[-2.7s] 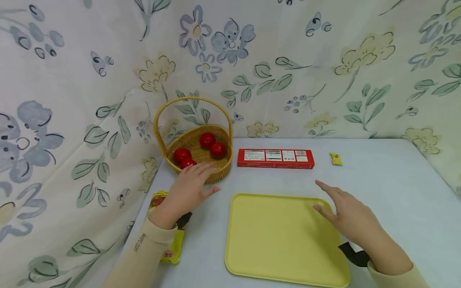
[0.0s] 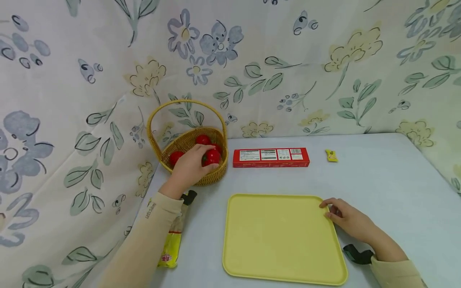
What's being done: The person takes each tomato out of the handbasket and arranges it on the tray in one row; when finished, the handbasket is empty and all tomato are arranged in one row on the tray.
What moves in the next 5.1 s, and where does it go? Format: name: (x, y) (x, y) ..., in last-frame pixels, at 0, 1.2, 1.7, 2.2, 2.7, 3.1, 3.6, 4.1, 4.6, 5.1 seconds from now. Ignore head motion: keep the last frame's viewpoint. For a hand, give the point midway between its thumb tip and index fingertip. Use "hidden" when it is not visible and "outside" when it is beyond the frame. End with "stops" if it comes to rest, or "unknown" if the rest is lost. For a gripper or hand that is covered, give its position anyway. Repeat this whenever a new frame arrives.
red tomato: (212, 158) (245, 204) (241, 204) stops
red tomato: (176, 159) (176, 159) (176, 159) (176, 159) (176, 159) (178, 159) (180, 159) (184, 162) (186, 162) (188, 149)
left hand: (215, 159) (250, 205) (245, 204) (246, 202) (231, 170) (201, 149) (181, 157) (185, 161) (188, 162) (190, 148)

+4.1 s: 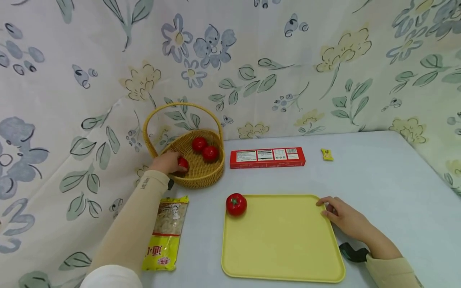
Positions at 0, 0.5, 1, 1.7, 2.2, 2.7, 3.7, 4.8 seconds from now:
red tomato: (181, 165) (182, 164) (185, 152) (216, 157) (246, 175) (255, 194) (256, 201) (256, 203)
left hand: (182, 163) (185, 164) (187, 150) (220, 158) (249, 173) (257, 195) (260, 202) (230, 158)

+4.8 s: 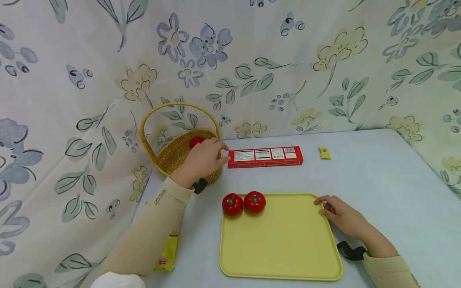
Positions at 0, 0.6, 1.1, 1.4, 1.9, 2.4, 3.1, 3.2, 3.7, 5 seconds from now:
red tomato: hidden (209, 153) (210, 156) (209, 159) (208, 164) (208, 153) (226, 158) (231, 162) (258, 176) (278, 203)
left hand: (227, 157) (209, 152) (208, 157) (210, 159) (210, 165) (210, 152) (231, 158) (238, 163) (268, 177) (285, 207)

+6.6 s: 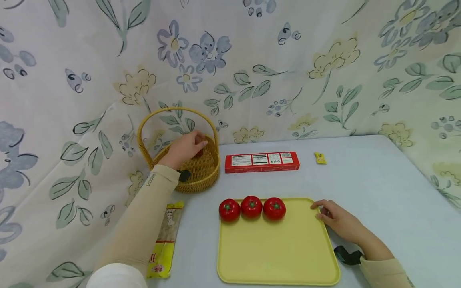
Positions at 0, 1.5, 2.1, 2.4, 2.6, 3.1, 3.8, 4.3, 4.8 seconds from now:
red tomato: (196, 150) (195, 156) (195, 157) (194, 159) (193, 157) (196, 148) (237, 165) (284, 188) hidden
left hand: (205, 142) (196, 155) (196, 155) (196, 158) (194, 157) (199, 147) (247, 171) (292, 198) unknown

